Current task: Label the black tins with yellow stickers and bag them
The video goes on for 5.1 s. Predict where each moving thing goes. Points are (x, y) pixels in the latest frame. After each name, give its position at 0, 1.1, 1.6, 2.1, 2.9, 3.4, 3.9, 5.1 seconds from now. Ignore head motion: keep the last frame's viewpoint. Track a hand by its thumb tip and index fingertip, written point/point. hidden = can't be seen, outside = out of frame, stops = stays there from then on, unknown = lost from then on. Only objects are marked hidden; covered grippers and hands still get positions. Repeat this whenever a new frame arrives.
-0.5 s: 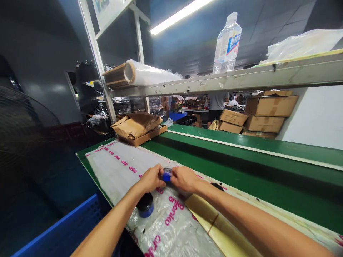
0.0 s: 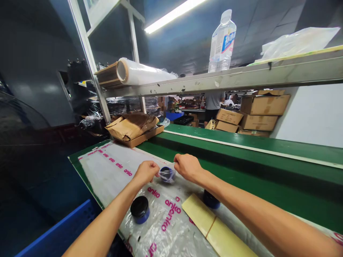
small clear plastic bag: hidden hidden hidden hidden (229, 226) (140, 182) (138, 190) (133, 209)

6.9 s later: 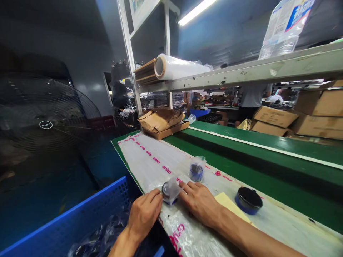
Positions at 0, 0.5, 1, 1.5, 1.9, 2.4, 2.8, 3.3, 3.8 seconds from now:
black tin with blue side: (169, 192) (170, 189) (169, 189) (175, 182) (180, 183) (179, 186) (183, 191) (191, 197) (186, 208)
small clear plastic bag: (172, 189) (174, 189) (173, 186) (175, 182) (180, 183) (176, 182) (179, 183) (190, 198) (186, 203)
left hand: (160, 201)/(164, 200) (166, 202)/(163, 201) (172, 193)/(167, 190) (173, 176)/(168, 191) (176, 177)/(171, 177) (171, 171)/(170, 177) (172, 174)/(171, 176) (188, 192)/(186, 196) (185, 192)/(183, 198)
right hand: (183, 198)/(180, 195) (183, 199)/(180, 199) (181, 199)/(179, 194) (183, 179)/(183, 182) (191, 172)/(188, 173) (182, 191)/(177, 188) (189, 190)/(185, 190) (197, 194)/(197, 192) (194, 178)/(190, 170)

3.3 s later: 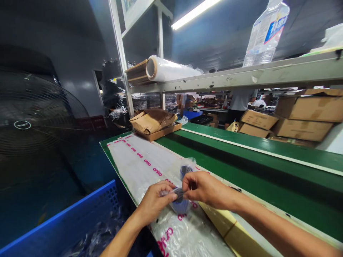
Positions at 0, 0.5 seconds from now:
black tin with blue side: (179, 200) (174, 211)
right hand: (185, 197)/(186, 195) (183, 180)/(180, 172)

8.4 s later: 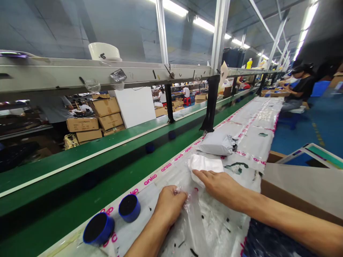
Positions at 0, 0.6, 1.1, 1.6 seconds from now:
left hand: (188, 195)/(186, 200) (189, 184)/(177, 171) unknown
right hand: (213, 183)/(194, 173) (203, 189)/(197, 178) (182, 226)/(172, 219) outside

